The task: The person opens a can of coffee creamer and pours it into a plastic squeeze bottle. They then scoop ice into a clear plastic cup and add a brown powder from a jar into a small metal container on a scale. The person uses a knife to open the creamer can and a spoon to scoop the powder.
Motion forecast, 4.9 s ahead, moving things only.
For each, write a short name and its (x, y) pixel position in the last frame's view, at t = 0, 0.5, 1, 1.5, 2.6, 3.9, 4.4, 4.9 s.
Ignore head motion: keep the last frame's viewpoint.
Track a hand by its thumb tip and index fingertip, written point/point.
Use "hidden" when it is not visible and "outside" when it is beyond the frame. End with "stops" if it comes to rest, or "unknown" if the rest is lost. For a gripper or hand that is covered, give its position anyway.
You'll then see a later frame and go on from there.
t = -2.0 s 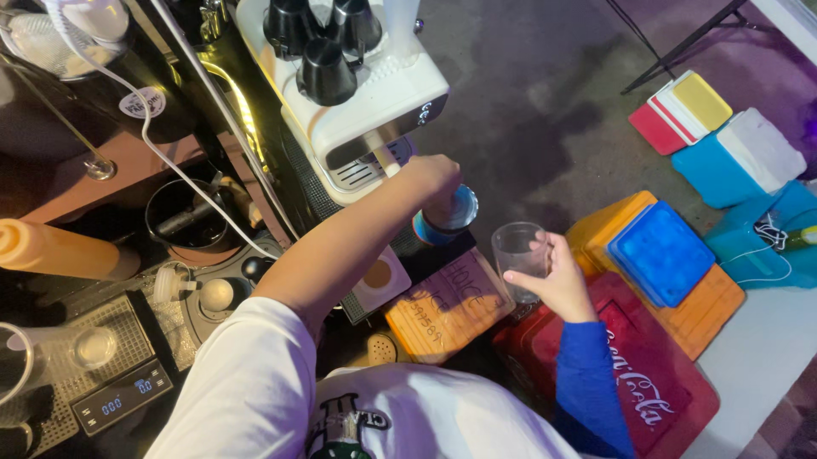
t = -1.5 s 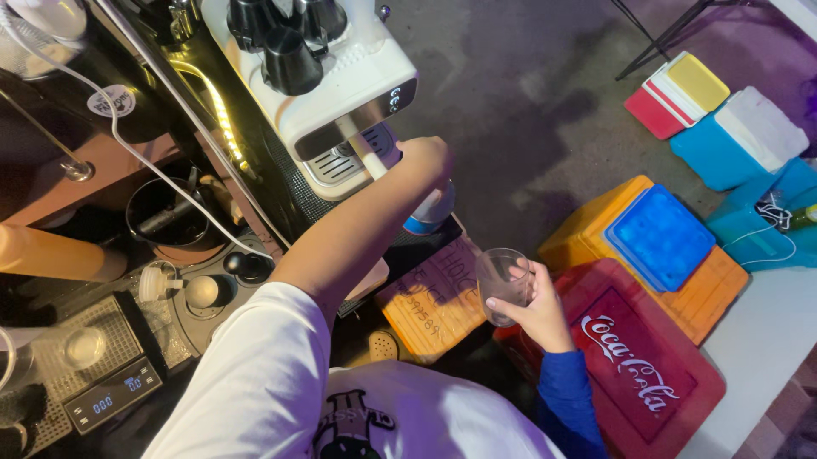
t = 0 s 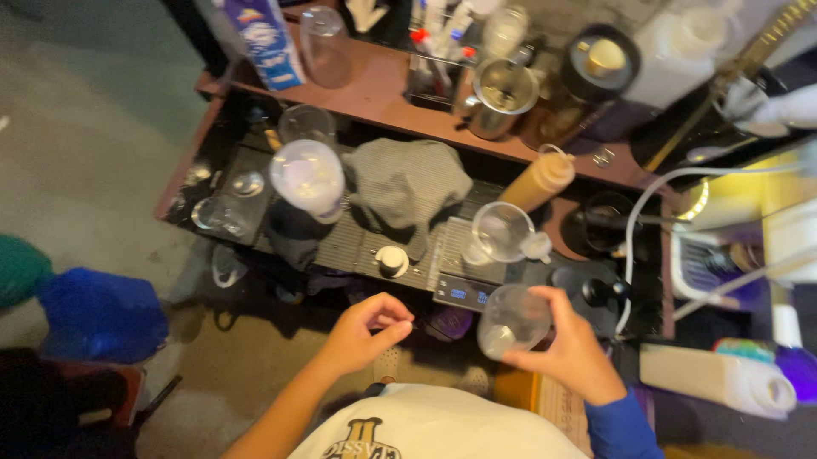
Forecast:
clear plastic cup: (513, 321) (218, 216) (238, 146) (233, 158) stops
black cloth: (294, 232) (294, 232) (294, 232) (296, 223) outside outside outside outside
left hand: (408, 328)/(408, 317) (139, 227)/(119, 196) (273, 153)/(259, 116) (303, 231)/(287, 229) outside (803, 371)/(782, 349) (782, 374)/(764, 357) (736, 414)/(761, 341)
right hand: (511, 354)/(534, 290) (310, 337)/(305, 219) (430, 338)/(426, 286) (380, 348)/(374, 309) outside (742, 367)/(769, 334) (761, 354)/(812, 326) (763, 410)/(804, 361)

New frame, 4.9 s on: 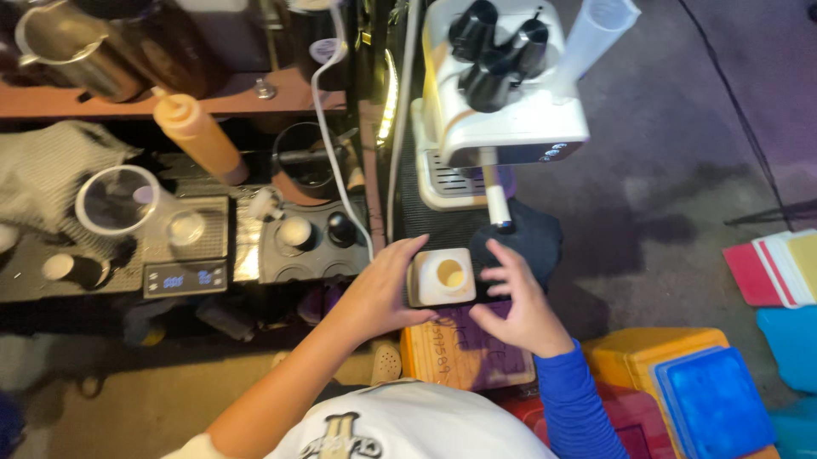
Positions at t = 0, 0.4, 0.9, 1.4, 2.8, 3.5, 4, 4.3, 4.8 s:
square white squeeze bottle: (442, 277) (449, 260) (442, 263) stops
white nozzle cap: (263, 204) (263, 204) (265, 201) (403, 274) (429, 254) stops
grey waffle towel: (51, 172) (51, 172) (51, 172) (51, 172) (51, 172) outside outside outside outside
small black and steel container: (74, 269) (74, 269) (74, 269) (74, 269) (74, 269) (74, 269) (74, 269) (68, 264) outside
left hand: (432, 318)/(423, 236) (417, 296)/(445, 216) (264, 200)/(256, 200) (383, 276)/(387, 265) (419, 313)/(401, 207) (70, 241)/(55, 223) (65, 230)/(67, 209) (24, 314)/(22, 294) outside
right hand: (480, 303)/(495, 242) (436, 285)/(466, 245) (431, 331)/(465, 280) (394, 295)/(410, 242) (408, 245)/(432, 195) (126, 220)/(133, 209) (115, 251)/(131, 219) (68, 288)/(80, 239) (26, 290)/outside

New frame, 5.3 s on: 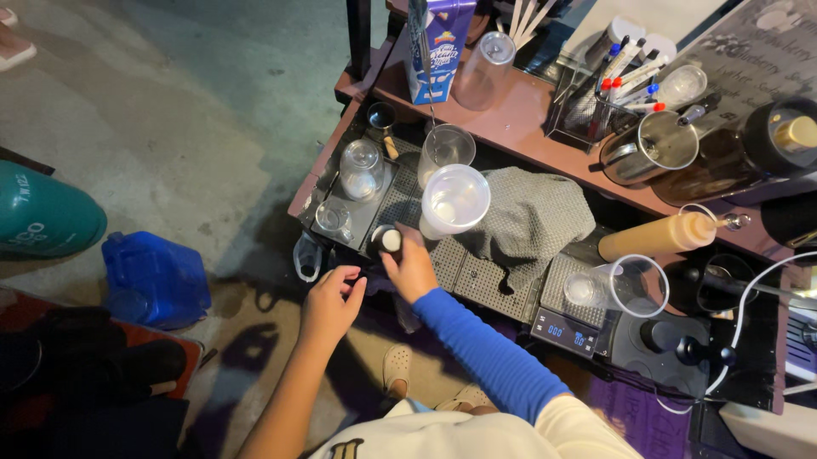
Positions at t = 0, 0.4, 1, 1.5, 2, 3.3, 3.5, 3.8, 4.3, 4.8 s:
clear plastic mixing cup: (447, 150) (447, 150) (448, 150) (404, 164) (424, 271) (457, 220) (458, 220) (452, 209) (467, 220) (467, 220)
long bar spoon with fork end: (451, 102) (451, 102) (451, 102) (467, 143) (488, 194) (468, 166) (487, 168) (499, 164) (565, 205) (565, 205)
clear plastic cup: (623, 286) (623, 286) (623, 286) (623, 286) (623, 286) (623, 286) (629, 285) (588, 289) (503, 265) (537, 273)
left hand: (362, 281)/(356, 271) (365, 184)/(346, 149) (443, 183)/(445, 129) (403, 197)/(395, 105) (416, 309)/(404, 225) (464, 246)/(432, 196) (461, 245)/(430, 198) (456, 228)/(420, 185) (438, 262)/(407, 221) (565, 346)/(569, 349)
right hand: (381, 252)/(398, 220) (425, 319)/(431, 284) (537, 280)/(536, 270) (435, 221)/(430, 145) (471, 203)/(468, 205) (632, 251)/(701, 187) (626, 317)/(706, 253) (584, 314)/(647, 267) (485, 308)/(542, 233) outside

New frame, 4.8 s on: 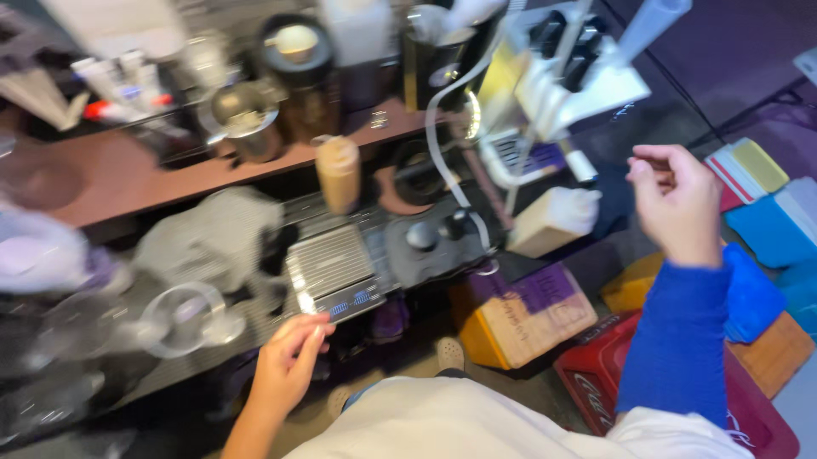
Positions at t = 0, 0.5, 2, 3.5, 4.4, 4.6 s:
clear plastic mixing cup: (87, 329) (87, 329) (87, 329) (87, 329) (112, 308) (119, 309)
espresso glass: hidden hidden hidden (241, 240) (149, 271) (142, 278)
left hand: (317, 333)/(330, 330) (528, 220)/(529, 201) (562, 183)/(559, 171) (150, 340)/(55, 330) (176, 316)/(90, 291) (179, 317)/(93, 293)
right hand: (635, 166)/(637, 153) (578, 152)/(582, 133) (548, 150)/(542, 122) (251, 280)/(213, 211) (192, 279)/(130, 251) (161, 270)/(98, 265)

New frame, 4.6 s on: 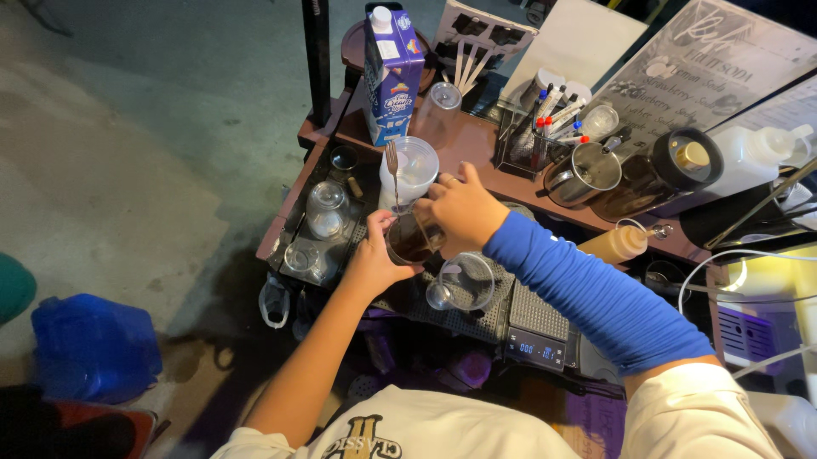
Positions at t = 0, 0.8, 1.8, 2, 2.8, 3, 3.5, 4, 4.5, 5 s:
small black and steel container: hidden hidden (368, 275) (368, 275) (368, 275) (368, 275) (368, 275) (363, 271) (554, 309) (564, 299)
espresso glass: (428, 227) (420, 225) (477, 131) (476, 142) stops
left hand: (421, 268)/(388, 213) (418, 265)/(383, 211) (419, 280)/(401, 247) (427, 278)/(410, 247) (610, 370)/(583, 334) (560, 381)/(517, 386) (412, 422)/(402, 440) (376, 278)/(361, 249) (536, 309)/(532, 295) (515, 352)/(512, 344)
right hand: (442, 230)/(417, 200) (436, 236)/(413, 211) (452, 144)/(511, 113) (475, 200)/(524, 155) (631, 405)/(634, 384) (608, 394)/(597, 371) (568, 334)/(552, 323) (598, 273)/(559, 237) (535, 325)/(556, 286) (554, 310)/(612, 274)

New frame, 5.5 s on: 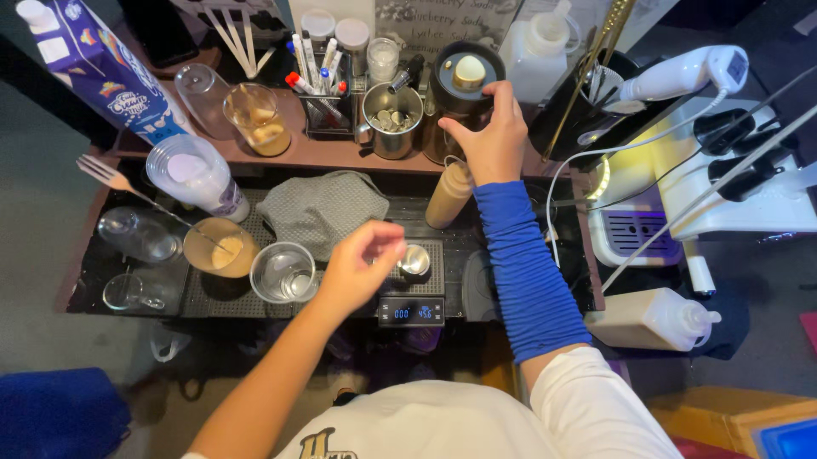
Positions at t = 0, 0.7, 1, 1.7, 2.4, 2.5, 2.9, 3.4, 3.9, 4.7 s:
glass jar of brown powder: (457, 117) (489, 312) (454, 352) (336, 373) (344, 382) (349, 380) (365, 355) (380, 316) (384, 311) (367, 326)
black jar lid with gold knob: (467, 74) (521, 310) (490, 338) (478, 253) stops
small metal spoon: hidden hidden hidden (350, 364) (352, 389) (351, 390) (363, 357) (408, 299) (425, 275) (419, 263)
left hand: (404, 252)/(400, 236) (495, 362)/(492, 274) (455, 399)/(441, 321) (347, 416)/(314, 348) (346, 426)/(339, 345) (348, 427)/(339, 343) (359, 405)/(352, 318) (387, 363)/(361, 284) (394, 350)/(367, 279) (376, 365)/(349, 298)
right hand: (442, 125)/(487, 95) (512, 354)/(510, 272) (491, 368)/(483, 304) (449, 336)/(440, 317) (370, 414)/(369, 403) (363, 403)/(363, 386) (377, 364)/(375, 355) (427, 278)/(418, 288) (461, 247)/(452, 254) (434, 283)/(425, 270)

